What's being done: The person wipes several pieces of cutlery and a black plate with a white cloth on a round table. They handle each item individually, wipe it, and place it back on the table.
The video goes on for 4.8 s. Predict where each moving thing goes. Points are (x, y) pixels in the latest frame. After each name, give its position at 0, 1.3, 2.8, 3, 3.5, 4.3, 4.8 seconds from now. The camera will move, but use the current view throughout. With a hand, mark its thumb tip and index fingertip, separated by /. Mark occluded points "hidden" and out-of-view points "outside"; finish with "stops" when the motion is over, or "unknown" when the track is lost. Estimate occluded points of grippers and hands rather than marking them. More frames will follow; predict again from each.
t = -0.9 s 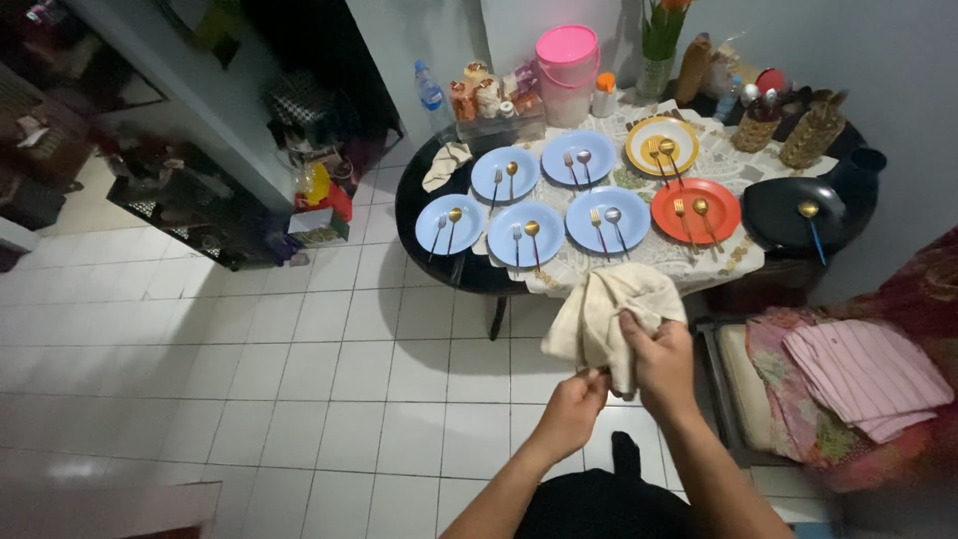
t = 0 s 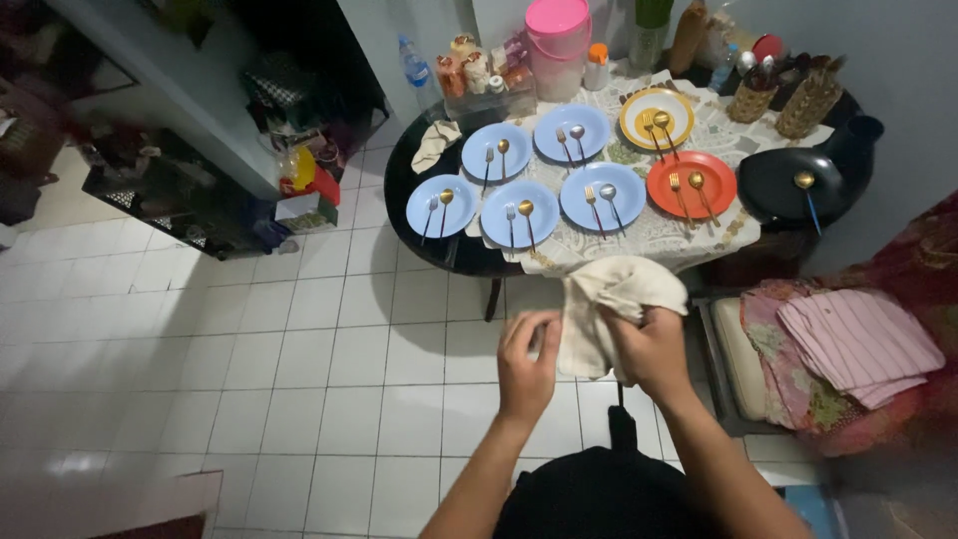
white wiping cloth: (615, 308) (555, 395) (724, 201) (676, 205) (656, 164) (637, 155) (627, 158)
silver fork with black handle: (618, 382) (511, 324) (650, 229) (684, 220) (638, 147) (765, 215) (767, 222)
left hand: (556, 324)/(556, 322) (500, 300)/(508, 295) (649, 243)/(660, 249) (678, 238)/(677, 223) (639, 172)/(648, 168) (647, 166)/(653, 163) (641, 162)/(642, 168)
right hand: (604, 307)/(609, 284) (547, 364)/(548, 368) (714, 199)/(723, 190) (670, 238)/(665, 230) (639, 182)/(643, 172) (761, 235)/(767, 233) (765, 238)/(775, 243)

